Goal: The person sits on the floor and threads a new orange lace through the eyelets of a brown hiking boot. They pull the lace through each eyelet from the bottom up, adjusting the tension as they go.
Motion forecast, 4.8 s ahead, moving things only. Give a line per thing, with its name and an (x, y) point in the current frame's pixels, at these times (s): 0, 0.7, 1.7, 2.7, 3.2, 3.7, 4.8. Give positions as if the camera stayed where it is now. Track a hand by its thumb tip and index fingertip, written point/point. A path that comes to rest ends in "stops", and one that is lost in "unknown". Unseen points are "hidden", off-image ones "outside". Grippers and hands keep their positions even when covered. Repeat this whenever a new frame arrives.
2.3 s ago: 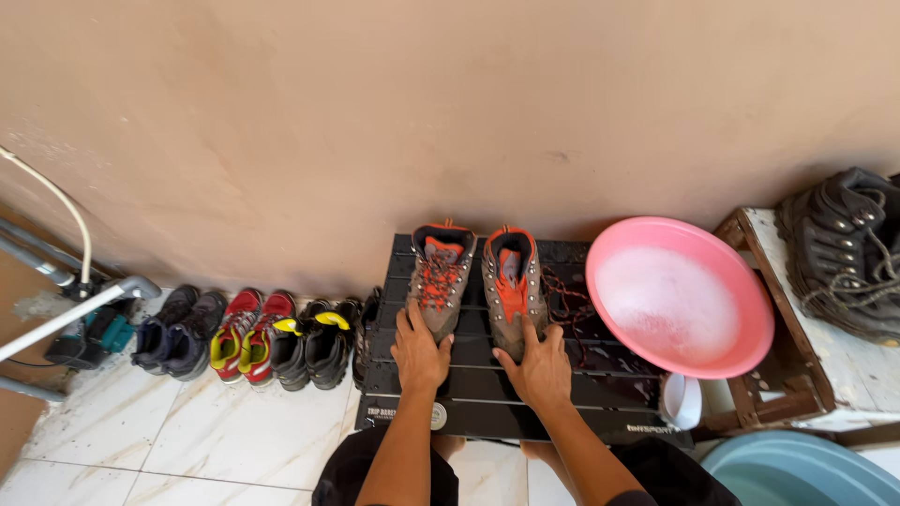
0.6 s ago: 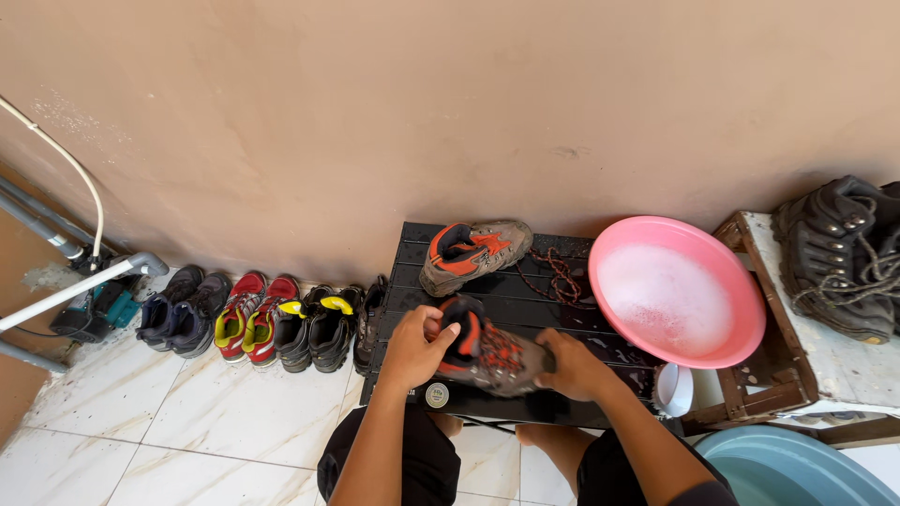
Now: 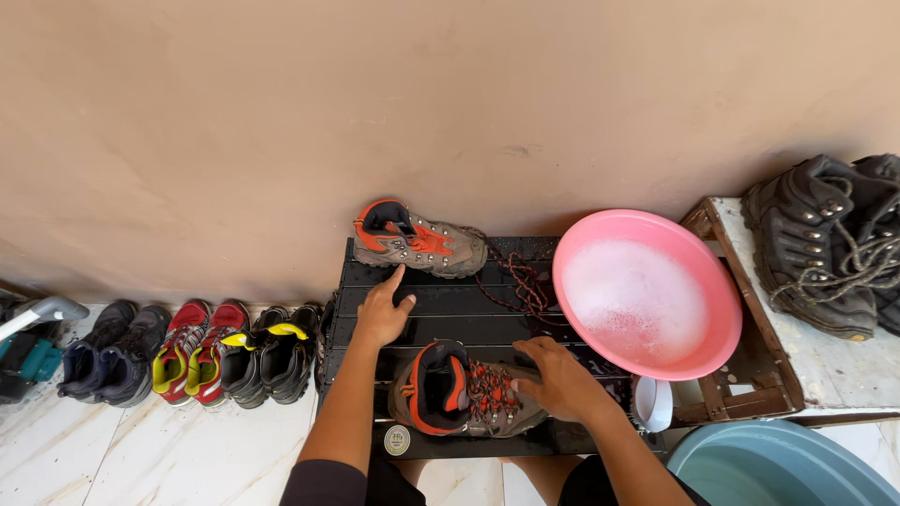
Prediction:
brown and orange hiking boot: (467, 391) (476, 392) (468, 375) (472, 370) (471, 370) (471, 373) (475, 381)
dark and orange speckled boot lace: (491, 391) (491, 388) (465, 373) (471, 371) (471, 375) (471, 378) (475, 386)
left hand: (412, 296)/(403, 265) (446, 374)/(434, 333) (446, 415)/(440, 363) (454, 400)/(442, 404) (453, 392)/(441, 392) (457, 389)/(447, 387) (455, 442)/(438, 446)
right hand: (515, 384)/(515, 345) (534, 418)/(528, 357) (506, 425)/(502, 404) (489, 400)/(487, 383) (492, 404)/(489, 384) (492, 384)/(492, 368) (494, 376)/(487, 356)

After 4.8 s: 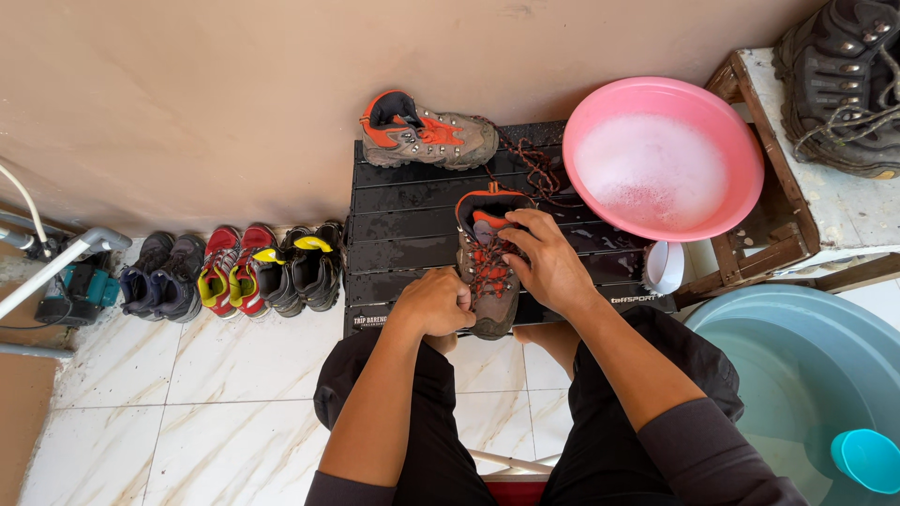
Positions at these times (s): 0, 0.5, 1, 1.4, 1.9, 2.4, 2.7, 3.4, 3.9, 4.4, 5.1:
left hand: (474, 316)/(459, 320) (488, 267)/(476, 250) (488, 255)/(482, 251) (488, 255)/(492, 239) (485, 264)/(483, 258) (473, 254)/(474, 248) (450, 245)/(448, 235) (477, 242)/(473, 240) (484, 262)/(491, 232) (476, 250)/(477, 243) (459, 268)/(444, 261)
right hand: (507, 254)/(500, 235) (520, 272)/(520, 252) (523, 257)/(517, 252) (506, 267)/(503, 262) (503, 266)/(500, 253) (495, 263)/(497, 252) (510, 263)/(501, 257) (507, 261)/(504, 238) (528, 220)/(519, 228) (569, 218)/(577, 232) (506, 266)/(497, 249)

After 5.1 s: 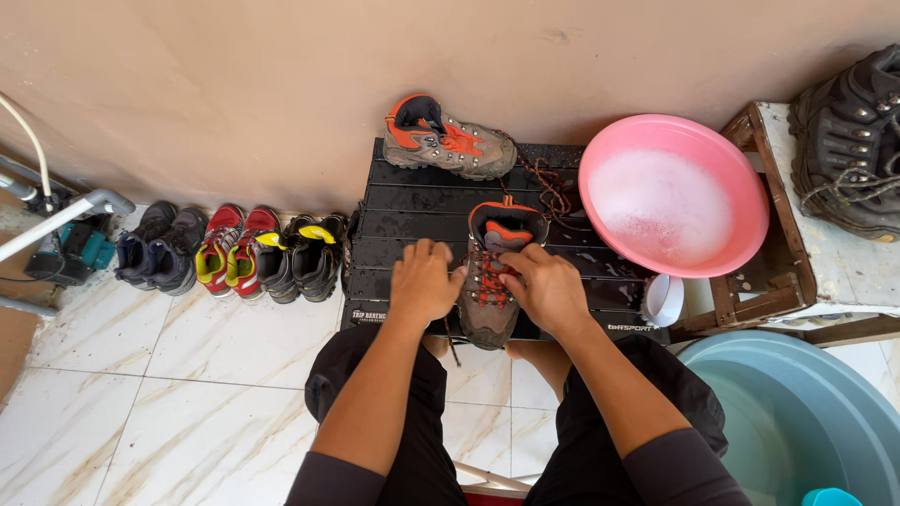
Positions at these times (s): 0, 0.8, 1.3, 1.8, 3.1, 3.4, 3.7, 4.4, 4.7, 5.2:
dark and orange speckled boot lace: (491, 280) (499, 275) (495, 265) (500, 273) (500, 264) (500, 271) (500, 272) (511, 279) stops
left hand: (462, 274)/(448, 266) (483, 274)/(474, 272) (372, 223)/(370, 214) (491, 262)/(493, 253) (418, 230)/(415, 231) (394, 222)/(391, 227) (391, 225)/(376, 227) (503, 275)/(510, 264) (508, 279)/(515, 261) (510, 270)/(510, 269)
right hand: (509, 278)/(502, 260) (535, 287)/(534, 264) (601, 252)/(601, 243) (524, 266)/(517, 256) (605, 242)/(610, 236) (647, 232)/(647, 225) (639, 244)/(638, 230) (551, 285)/(549, 269) (550, 254)/(545, 213) (534, 236)/(544, 210)

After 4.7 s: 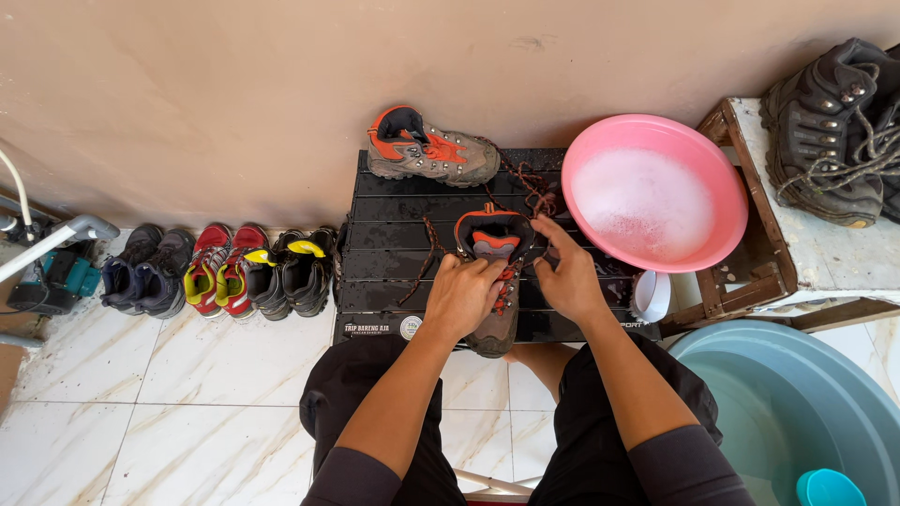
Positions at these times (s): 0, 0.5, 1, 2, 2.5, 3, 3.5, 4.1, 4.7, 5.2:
left hand: (498, 286)/(504, 267) (499, 277)/(499, 276) (502, 278)/(497, 276) (514, 289)/(502, 289) (518, 299)/(509, 295) (505, 294)/(509, 242) (509, 308)/(508, 240) (503, 312)/(506, 240) (504, 312)/(506, 239) (500, 309)/(498, 240)
right hand: (538, 260)/(531, 219) (521, 243)/(530, 216) (514, 241)/(533, 221) (516, 239)/(530, 221) (522, 233)/(532, 219) (525, 276)/(526, 278) (523, 291)/(528, 281) (524, 285)/(527, 280) stops

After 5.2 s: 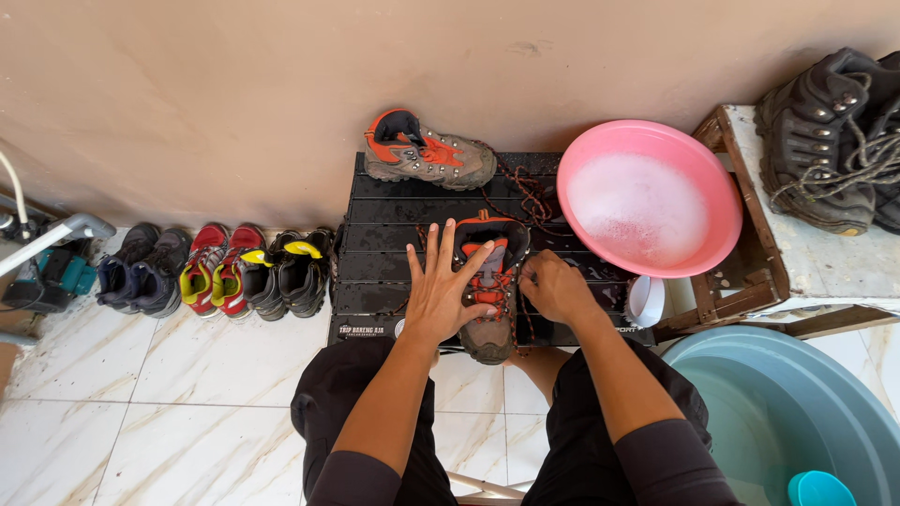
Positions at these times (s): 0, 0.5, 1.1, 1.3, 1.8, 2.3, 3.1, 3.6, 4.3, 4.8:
brown and orange hiking boot: (491, 287) (490, 286) (492, 288) (492, 286) (494, 286) (494, 288) (482, 267) (482, 257) stops
dark and orange speckled boot lace: (502, 290) (503, 291) (507, 289) (505, 289) (507, 292) (508, 289) (495, 275) (501, 277) (454, 245) (452, 245)
left hand: (493, 310)/(492, 242) (495, 309)/(489, 239) (495, 309)/(489, 238) (495, 308)/(489, 239) (493, 306)/(487, 238) (496, 307)/(491, 238) (471, 285)/(469, 230) (499, 290)/(486, 277) stops
right hand: (519, 280)/(527, 280) (522, 283)/(523, 280) (523, 282)/(524, 288) (533, 269)/(534, 273) (528, 290)/(526, 292) (527, 270)/(529, 263) (525, 263)/(528, 268) (517, 275)/(513, 282) stops

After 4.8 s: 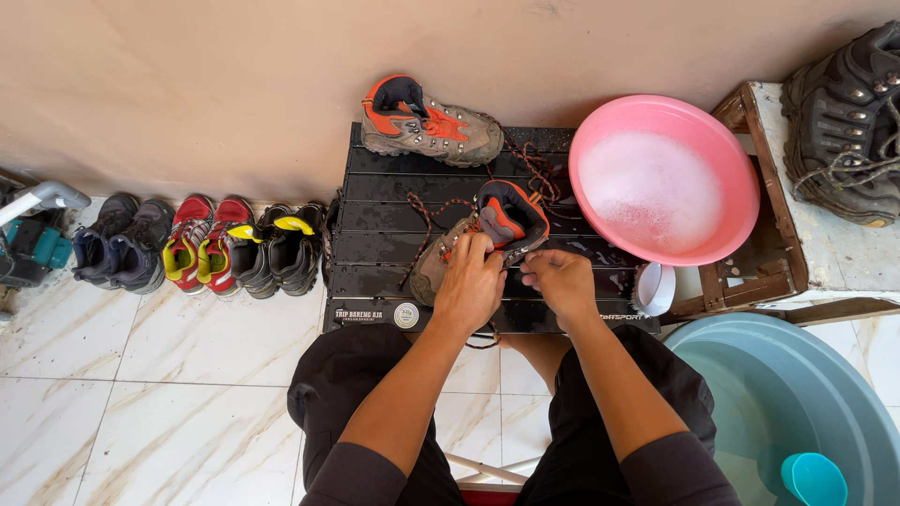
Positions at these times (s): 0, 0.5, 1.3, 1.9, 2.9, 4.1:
brown and orange hiking boot: (485, 238) (487, 240) (484, 242) (485, 235) (497, 227) (509, 231)
dark and orange speckled boot lace: (457, 228) (458, 231) (452, 234) (451, 229) (512, 280) (465, 230)
left hand: (501, 275)/(493, 269) (501, 278)/(494, 278) (495, 286)/(493, 286) (508, 279)/(492, 270) (496, 271)/(517, 235) (519, 266)/(542, 248)
right hand: (528, 259)/(525, 258) (530, 262)/(523, 261) (521, 261)/(517, 269) (529, 253)/(521, 256) (523, 251)/(517, 257) (544, 276)/(551, 281)

